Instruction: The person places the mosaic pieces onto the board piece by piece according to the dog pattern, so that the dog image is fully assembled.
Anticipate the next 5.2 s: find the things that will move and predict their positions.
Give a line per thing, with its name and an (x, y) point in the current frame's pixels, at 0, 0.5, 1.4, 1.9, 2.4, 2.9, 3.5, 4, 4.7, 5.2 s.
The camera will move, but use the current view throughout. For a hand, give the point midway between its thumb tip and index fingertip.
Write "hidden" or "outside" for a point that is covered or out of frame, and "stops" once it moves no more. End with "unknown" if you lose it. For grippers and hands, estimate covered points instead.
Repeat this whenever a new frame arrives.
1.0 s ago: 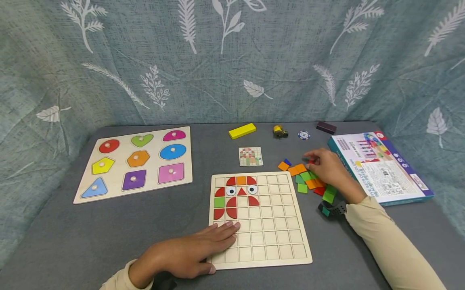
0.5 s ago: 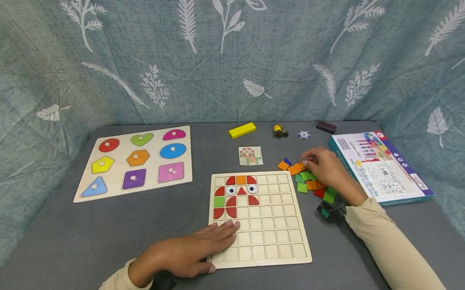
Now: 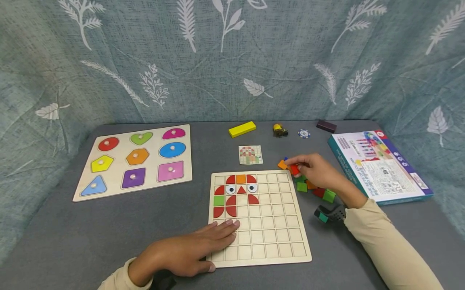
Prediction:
red quarter-circle tile: (294, 170) (286, 173) (265, 194) (254, 212) stops
orange square tile: (283, 164) (283, 164) (283, 164) (283, 164) (283, 164) (283, 164) (283, 164) (281, 165) (280, 163) (267, 175)
right hand: (281, 165) (272, 172) (254, 190) (244, 207) (241, 205) (241, 207) (246, 194) (271, 166) (269, 162) (256, 172)

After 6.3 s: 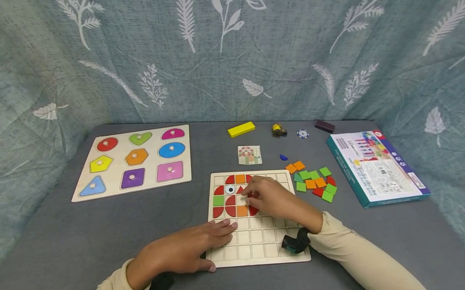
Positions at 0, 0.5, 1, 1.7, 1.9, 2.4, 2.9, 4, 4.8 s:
green square tile: (301, 187) (301, 186) (301, 186) (294, 188) (280, 193) (256, 214) (243, 224) stops
right hand: (235, 197) (266, 184) (286, 183) (280, 185) (268, 189) (243, 207) (230, 217) (279, 171) (293, 174)

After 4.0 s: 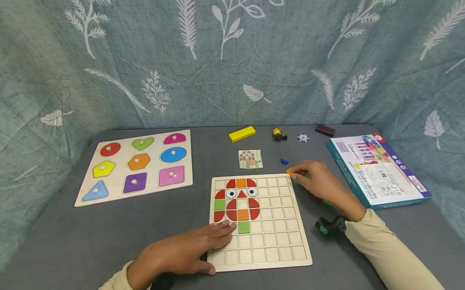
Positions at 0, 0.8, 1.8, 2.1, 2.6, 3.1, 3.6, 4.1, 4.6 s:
green square tile: hidden (306, 179) (264, 203) (250, 222) (245, 240) stops
right hand: (280, 174) (293, 177) (251, 198) (239, 217) (234, 233) (234, 233) (265, 198) (303, 170) (310, 169)

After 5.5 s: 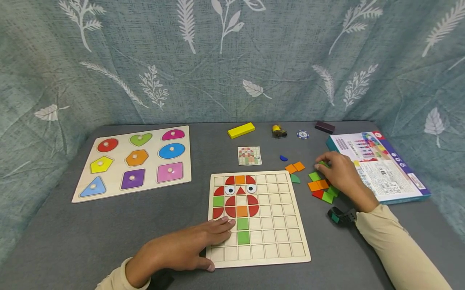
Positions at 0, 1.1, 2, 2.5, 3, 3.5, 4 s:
green square tile: (323, 164) (260, 215) (244, 252) stops
right hand: (304, 164) (249, 210) (232, 244) (243, 220) (277, 179) (285, 166) (289, 167)

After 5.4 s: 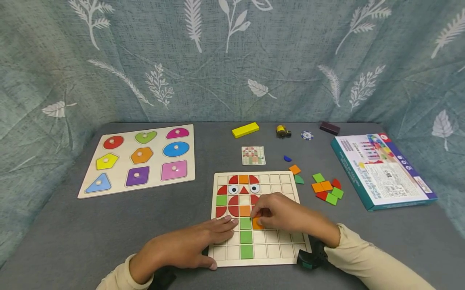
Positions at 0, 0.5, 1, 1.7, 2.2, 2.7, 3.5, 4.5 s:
orange square tile: (295, 169) (295, 169) (294, 169) (285, 179) (261, 219) (259, 236) stops
right hand: (246, 217) (259, 190) (283, 167) (275, 178) (249, 215) (246, 229) (272, 198) (302, 184)

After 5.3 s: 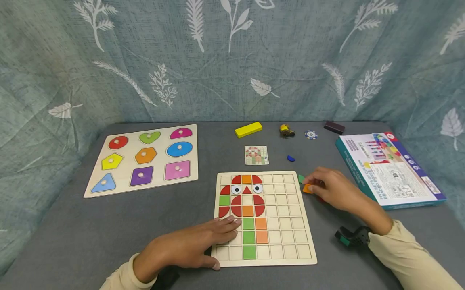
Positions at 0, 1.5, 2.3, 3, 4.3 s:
orange square tile: (308, 188) (273, 223) (273, 223) (273, 223) hidden
orange square tile: hidden hidden (329, 184) (329, 191) (274, 235)
right hand: (294, 186) (284, 196) (312, 183) (311, 186) (260, 231)

